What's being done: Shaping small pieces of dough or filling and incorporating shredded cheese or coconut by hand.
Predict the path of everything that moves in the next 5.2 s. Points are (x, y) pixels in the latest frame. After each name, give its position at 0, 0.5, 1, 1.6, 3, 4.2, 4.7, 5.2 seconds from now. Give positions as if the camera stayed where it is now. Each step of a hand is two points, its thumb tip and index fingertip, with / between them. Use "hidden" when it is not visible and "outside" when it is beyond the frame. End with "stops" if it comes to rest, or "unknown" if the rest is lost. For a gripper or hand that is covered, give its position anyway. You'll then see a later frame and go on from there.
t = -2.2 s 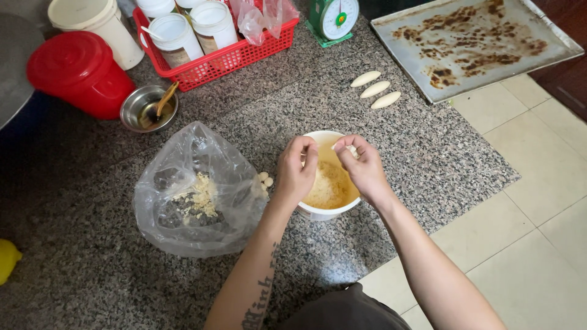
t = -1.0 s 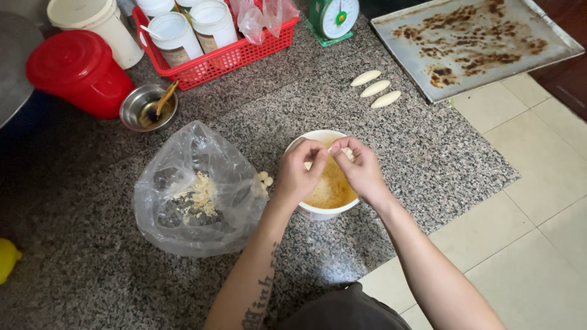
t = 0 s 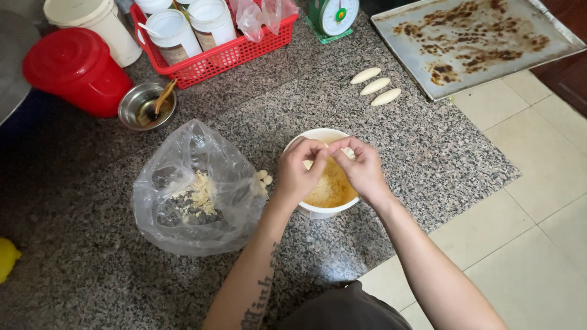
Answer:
clump of pale shredded cheese: (347, 152) (351, 150) (345, 155) (343, 153) (343, 143) (344, 160) (329, 151) (344, 153)
left hand: (324, 152)/(325, 151) (316, 149)/(317, 153) (335, 161)/(330, 155) (319, 149)/(321, 148) (304, 143)/(308, 147) (335, 159)/(333, 154) (312, 147)/(317, 145) (318, 149)/(318, 146)
right hand: (329, 149)/(328, 148) (340, 142)/(336, 145) (351, 137)/(338, 136) (326, 153)/(324, 150) (344, 143)/(338, 146) (358, 132)/(337, 135) (339, 146)/(327, 145) (333, 146)/(330, 150)

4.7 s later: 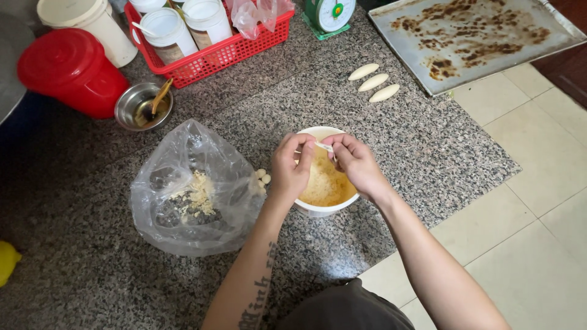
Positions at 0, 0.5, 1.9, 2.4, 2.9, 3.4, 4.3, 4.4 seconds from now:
clump of pale shredded cheese: (326, 148) (341, 150) (341, 150) (335, 156) (333, 158) (341, 151) stops
left hand: (309, 143)/(313, 142) (315, 146)/(315, 143) (318, 149)/(317, 148) (326, 150)/(324, 147) (325, 153)/(325, 151) (318, 147)/(316, 151) (319, 148)/(318, 148) (321, 151)/(320, 151)
right hand: (336, 142)/(324, 142) (329, 142)/(326, 146) (330, 144)/(328, 149) (343, 138)/(327, 135) (335, 149)/(326, 131) (326, 147)/(324, 148) (331, 145)/(328, 149) (325, 149)/(325, 151)

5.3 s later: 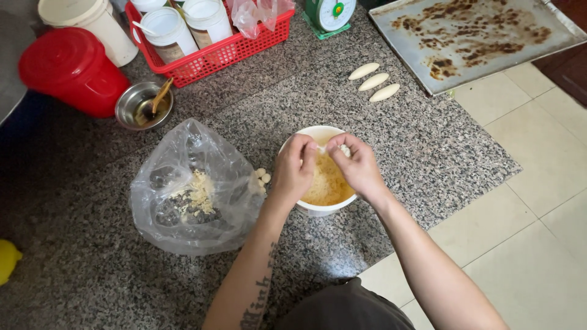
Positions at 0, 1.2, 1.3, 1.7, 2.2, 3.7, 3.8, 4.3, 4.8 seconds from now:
left hand: (313, 144)/(313, 146) (312, 143)/(314, 146) (314, 143)/(316, 147) (314, 142)/(314, 146) (319, 148)/(315, 137) (319, 137)/(322, 137) stops
right hand: (327, 148)/(326, 147) (327, 151)/(320, 153) (323, 152)/(318, 154) (333, 143)/(327, 145) (357, 117)/(327, 128) (327, 140)/(324, 142) (328, 139)/(325, 143) stops

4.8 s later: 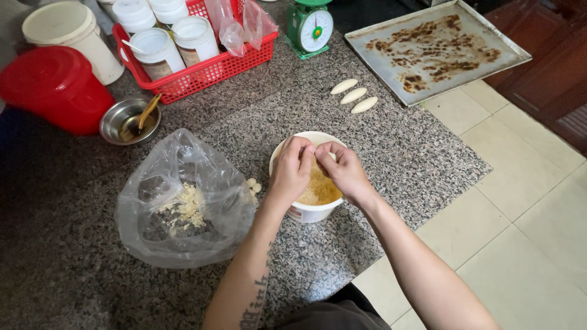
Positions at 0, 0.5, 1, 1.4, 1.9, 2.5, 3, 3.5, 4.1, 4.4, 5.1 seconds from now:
left hand: (310, 147)/(310, 149) (314, 152)/(314, 146) (314, 150)/(317, 151) (315, 151)/(315, 152) (312, 150)/(315, 153) (300, 146)/(302, 148) (294, 146)/(296, 148) (308, 149)/(309, 148) (308, 146)/(311, 150) (301, 146)/(304, 146) (312, 151)/(312, 146)
right hand: (319, 150)/(315, 155) (323, 146)/(316, 154) (318, 148)/(317, 154) (325, 146)/(319, 151) (318, 148)/(318, 155) (330, 144)/(326, 148) (336, 141)/(331, 146) (334, 145)/(323, 145) (329, 147)/(322, 145) (328, 148)/(323, 148) (326, 148)/(324, 150)

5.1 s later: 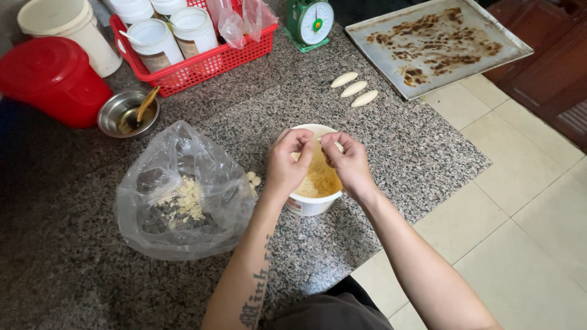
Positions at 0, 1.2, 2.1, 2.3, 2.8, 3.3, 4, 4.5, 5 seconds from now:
clump of pale shredded cheese: (335, 146) (330, 147) (330, 148) (330, 149) (338, 145) (337, 146) (332, 149) (321, 148) (327, 145)
left hand: (310, 142)/(310, 137) (310, 143)/(312, 143) (308, 144)/(308, 144) (311, 146)/(310, 147) (294, 136)/(298, 139) (297, 142)/(298, 142) (329, 163)/(328, 152) (306, 139)/(310, 138) (297, 136)/(302, 138)
right hand: (324, 139)/(322, 141) (317, 145)/(315, 144) (313, 143)/(314, 144) (316, 148)/(315, 148) (325, 140)/(322, 140) (325, 138)/(321, 141) (340, 127)/(327, 124) (326, 141)/(316, 137) (323, 137)/(318, 142)

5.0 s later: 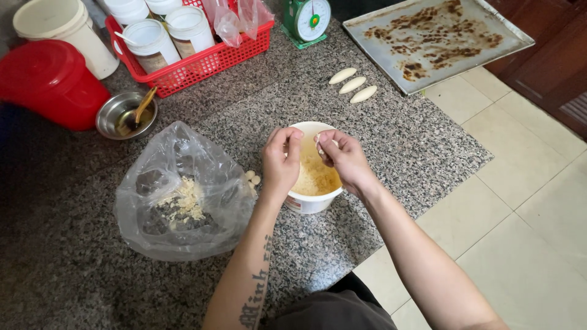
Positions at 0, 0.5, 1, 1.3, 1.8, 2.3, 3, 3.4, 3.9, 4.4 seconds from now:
right hand: (322, 135)/(317, 140) (318, 138)/(314, 144) (330, 132)/(324, 136) (317, 140)/(311, 138) (322, 140)/(317, 138) (314, 146)/(310, 142) (323, 142)/(321, 140) (312, 154)/(318, 138) (326, 143)/(317, 129) (320, 141)/(315, 143)

